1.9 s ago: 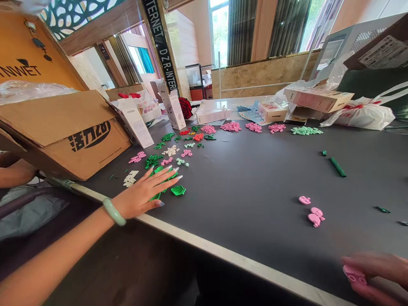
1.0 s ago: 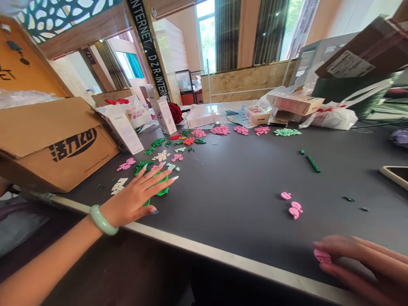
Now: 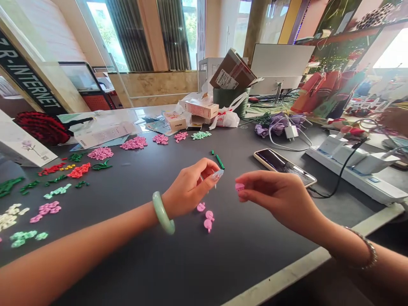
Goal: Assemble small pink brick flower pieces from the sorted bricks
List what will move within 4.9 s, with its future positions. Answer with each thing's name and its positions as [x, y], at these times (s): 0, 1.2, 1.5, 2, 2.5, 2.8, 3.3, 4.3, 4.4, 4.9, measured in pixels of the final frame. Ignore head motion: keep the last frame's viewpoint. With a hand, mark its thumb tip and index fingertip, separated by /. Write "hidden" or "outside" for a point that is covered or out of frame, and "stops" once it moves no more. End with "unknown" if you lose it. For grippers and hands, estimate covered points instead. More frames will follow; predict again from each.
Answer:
pink petal brick piece: [240, 188] [219, 147] [218, 147] [216, 153] [215, 158] [213, 157] [213, 156] [214, 158] stops
left hand: [221, 172]/[218, 176] [214, 129]/[215, 139] [218, 144]/[215, 157] [217, 147]/[210, 164] [217, 151]/[209, 167] [216, 148]/[207, 165] [215, 148]/[209, 165] [216, 152]/[211, 166] [217, 152]/[212, 166] [218, 155]/[216, 168]
right hand: [235, 192]/[235, 187] [215, 145]/[221, 146] [215, 148]/[220, 147] [212, 152]/[218, 155] [217, 158]/[217, 159] [215, 156]/[214, 157] [216, 156]/[213, 157] [213, 160]/[214, 159] [213, 159]/[213, 159] [213, 160]/[216, 164]

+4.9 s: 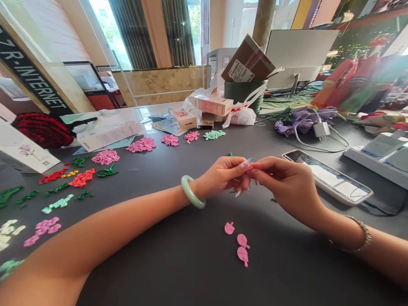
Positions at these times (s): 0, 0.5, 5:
left hand: [259, 164]/[249, 178] [264, 170]/[249, 182] [257, 175]/[243, 190]

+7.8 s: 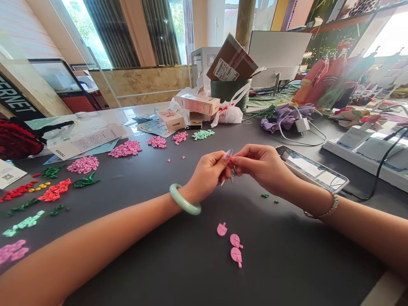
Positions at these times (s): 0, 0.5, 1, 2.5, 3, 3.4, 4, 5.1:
pink petal brick piece: [229, 162] [231, 163] [232, 162] [232, 161] [233, 163] [233, 163] [235, 162] [237, 164]
left hand: [234, 152]/[230, 171] [236, 152]/[232, 172] [235, 148]/[234, 170] [238, 148]/[232, 171] [239, 150]/[232, 175] [239, 152]/[233, 176] [244, 151]/[237, 175] [247, 154]/[240, 176]
right hand: [228, 160]/[237, 164] [228, 159]/[237, 164] [231, 159]/[231, 160] [236, 162]/[228, 167] [235, 166]/[225, 166] [236, 165]/[227, 168] [290, 176]/[296, 158] [287, 176]/[294, 151]

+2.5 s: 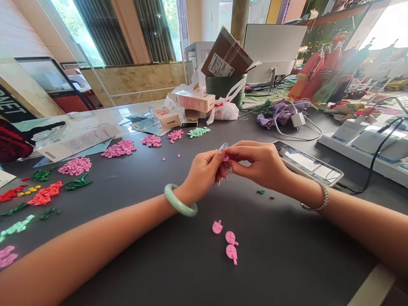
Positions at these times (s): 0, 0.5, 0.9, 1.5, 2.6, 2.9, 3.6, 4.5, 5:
left hand: [231, 144]/[226, 168] [232, 146]/[226, 172] [232, 148]/[227, 173] [237, 148]/[231, 172] [240, 150]/[234, 173] [233, 153]/[231, 172] stops
right hand: [231, 159]/[222, 164] [229, 163]/[219, 163] [230, 162]/[221, 165] [285, 171]/[291, 153] [282, 171]/[289, 146] [302, 149]/[296, 143] [325, 141]/[295, 159] [317, 171]/[301, 157] [314, 169]/[296, 165]

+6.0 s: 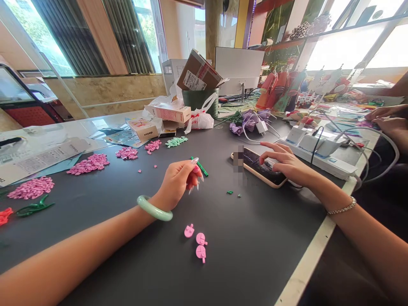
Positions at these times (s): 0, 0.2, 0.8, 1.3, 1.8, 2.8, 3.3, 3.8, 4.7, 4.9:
tiny pink brick: [156, 167] [156, 167] [156, 167] [156, 167] [153, 169] [226, 142] [239, 132] [238, 138] [205, 170] [202, 171]
left hand: [197, 163]/[200, 180] [197, 163]/[200, 179] [201, 165]/[201, 183] [212, 186]/[204, 203] [197, 170]/[195, 189] [191, 157]/[191, 180] [192, 156]/[192, 179] [193, 158]/[192, 179] [201, 159]/[198, 181] [201, 158]/[197, 182]
right hand: [271, 169]/[260, 167] [270, 167]/[260, 169] [268, 150]/[267, 149] [166, 161]/[163, 166] [158, 163]/[154, 172] [229, 139]/[231, 137] [242, 131]/[250, 128] [240, 140]/[244, 134] [204, 170]/[206, 167] [201, 172]/[206, 169]

